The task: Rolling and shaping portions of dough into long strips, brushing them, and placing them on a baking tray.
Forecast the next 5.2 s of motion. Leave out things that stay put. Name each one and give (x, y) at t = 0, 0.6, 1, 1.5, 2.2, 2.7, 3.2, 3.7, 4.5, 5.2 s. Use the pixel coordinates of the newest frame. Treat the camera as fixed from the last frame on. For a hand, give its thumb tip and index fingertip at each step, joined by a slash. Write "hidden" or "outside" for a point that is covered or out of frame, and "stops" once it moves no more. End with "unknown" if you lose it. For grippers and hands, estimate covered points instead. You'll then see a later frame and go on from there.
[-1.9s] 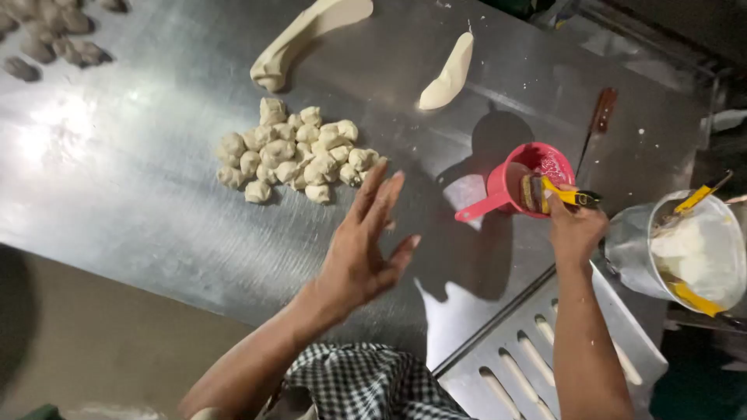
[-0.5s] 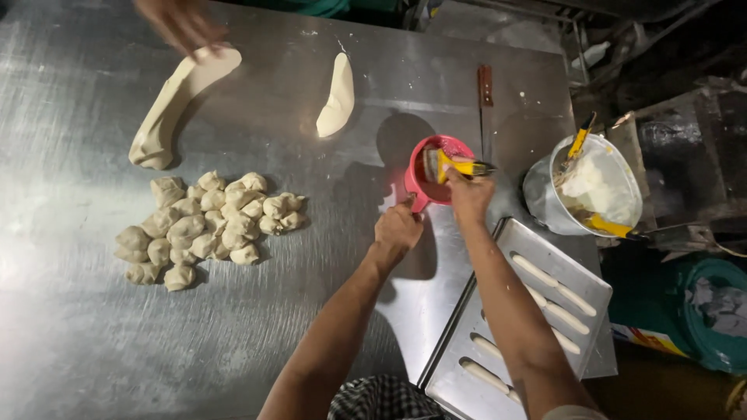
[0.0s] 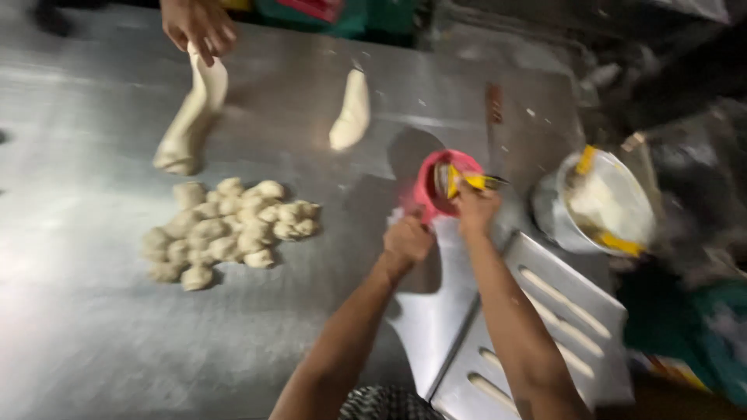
yellow-handled pastry brush: (465, 181) (461, 162) (538, 195) (546, 362) (668, 361) (581, 323) (506, 311) (500, 339) outside (529, 401)
left hand: (425, 224)/(418, 209) (411, 207)/(403, 196) (424, 219)/(415, 207) (404, 339)/(403, 335) (323, 395)/(310, 392) outside outside outside outside outside
right hand: (459, 179)/(464, 176) (454, 163)/(458, 163) (533, 198)/(542, 193) (558, 363)/(563, 359) (685, 358)/(674, 350) (617, 332)/(603, 321) (508, 307)/(512, 305) (514, 355)/(511, 338) outside (521, 396)/(530, 387)

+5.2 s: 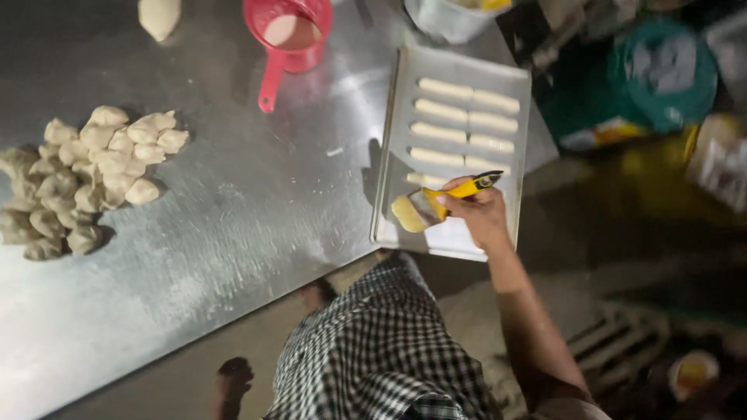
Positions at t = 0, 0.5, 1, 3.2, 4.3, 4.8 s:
yellow-handled pastry brush: (446, 198) (432, 159) (467, 176) (311, 17) (314, 28) (314, 28)
baking tray with rows of dough strips: (453, 152) (453, 152) (453, 152) (453, 152) (460, 156) (435, 218)
left hand: (253, 360)/(256, 354) (346, 365)/(344, 361) (402, 413)/(404, 407) (234, 330)/(232, 327) (382, 221)/(376, 216) (393, 334)/(387, 302)
right hand: (437, 198)/(443, 186) (433, 153)/(427, 147) (475, 176)/(476, 164) (344, 19)/(351, 10) (518, 220)/(508, 204) unknown

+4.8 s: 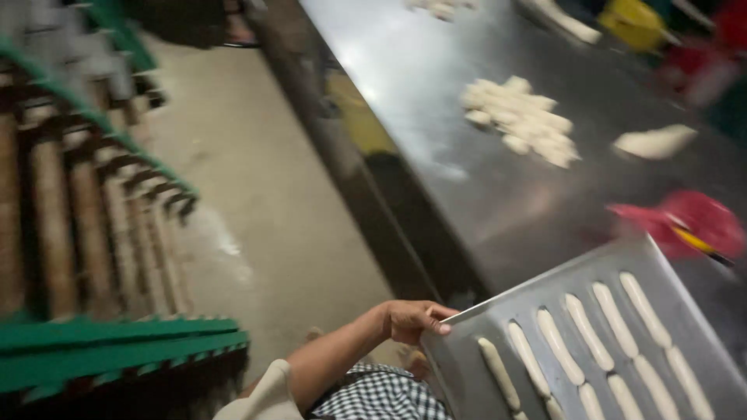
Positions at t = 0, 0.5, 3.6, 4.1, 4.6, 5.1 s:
baking tray with rows of dough strips: (584, 356) (365, 184) hidden hidden hidden hidden
left hand: (449, 327)/(472, 322) (288, 242)/(312, 224) unknown

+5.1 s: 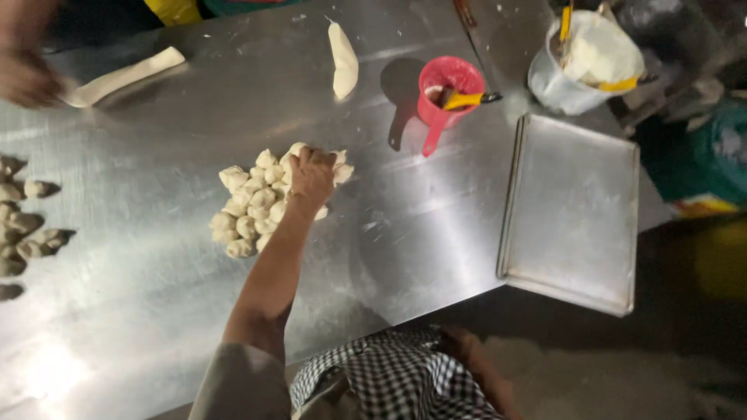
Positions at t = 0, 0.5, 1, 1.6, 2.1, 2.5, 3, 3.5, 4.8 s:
dough portion: (310, 155) (494, 263) (454, 262) (467, 225) (462, 228) (458, 230) (453, 232) hidden hidden
dough portion: hidden hidden (236, 207) (369, 228) hidden hidden hidden hidden hidden
left hand: (333, 172)/(332, 155) (494, 272)/(496, 241) (264, 206)/(256, 194) (365, 230)/(362, 218) (395, 207)/(381, 204) (394, 203)/(380, 205) (387, 206)/(377, 213) (390, 208)/(380, 220) (404, 237)/(380, 225)
right hand: (445, 343)/(443, 331) (499, 274)/(489, 261) (456, 261)/(453, 241) (457, 233)/(460, 217) (438, 195)/(446, 195) (439, 195)/(444, 193) (434, 196)/(438, 202) (434, 202)/(439, 207) (430, 236)/(445, 216)

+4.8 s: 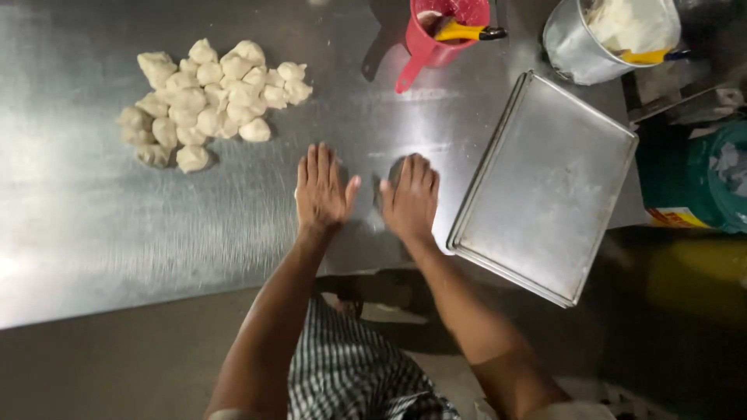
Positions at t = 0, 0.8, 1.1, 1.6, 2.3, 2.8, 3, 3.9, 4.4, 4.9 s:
dough portion: hidden hidden (410, 172) (416, 190) (413, 190) (410, 190) (409, 196) (528, 226) (520, 231) (518, 226)
left hand: (354, 176)/(330, 156) (349, 166)/(329, 135) (348, 161)/(334, 129) (353, 177)/(339, 145) (421, 209)/(408, 175) (396, 208)/(381, 173) (377, 207)/(376, 182) (505, 220)/(511, 211) (499, 226)/(506, 219) (501, 222)/(510, 214)
right hand: (386, 181)/(409, 161) (388, 167)/(412, 138) (390, 164)/(398, 136) (399, 203)/(412, 170) (422, 201)/(434, 166) (424, 195)/(431, 163) (442, 208)/(452, 179) (547, 239)/(554, 229) (541, 246)/(545, 238) (536, 240)/(540, 231)

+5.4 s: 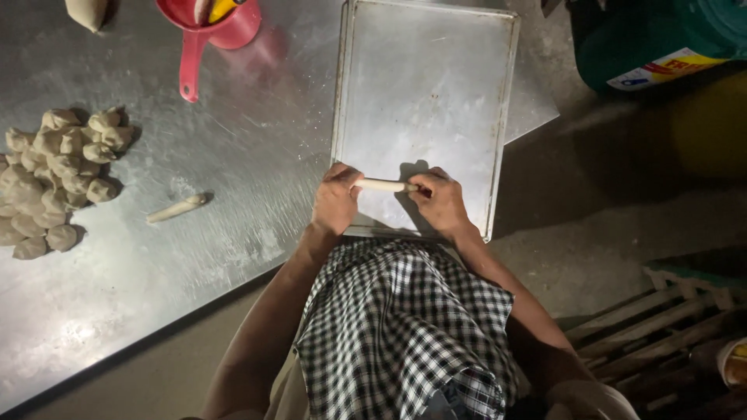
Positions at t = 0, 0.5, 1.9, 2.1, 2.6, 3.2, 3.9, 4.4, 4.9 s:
dough portion: (177, 209) (177, 209) (190, 215) (171, 171) (185, 229) (253, 227) (445, 192) stops
left hand: (360, 189)/(362, 173) (357, 190)/(361, 178) (185, 229)/(159, 199) (145, 150)/(114, 120) (167, 271)/(144, 244) (230, 244)/(221, 230) (421, 198)/(424, 186) (353, 186)/(361, 175) (427, 200)/(432, 186)
right hand: (410, 193)/(411, 180) (413, 192)/(416, 180) (194, 219)/(189, 180) (155, 139)/(167, 99) (218, 242)/(200, 212) (269, 233)/(268, 220) (464, 202)/(468, 187) (471, 203)/(469, 187) (473, 201)/(473, 187)

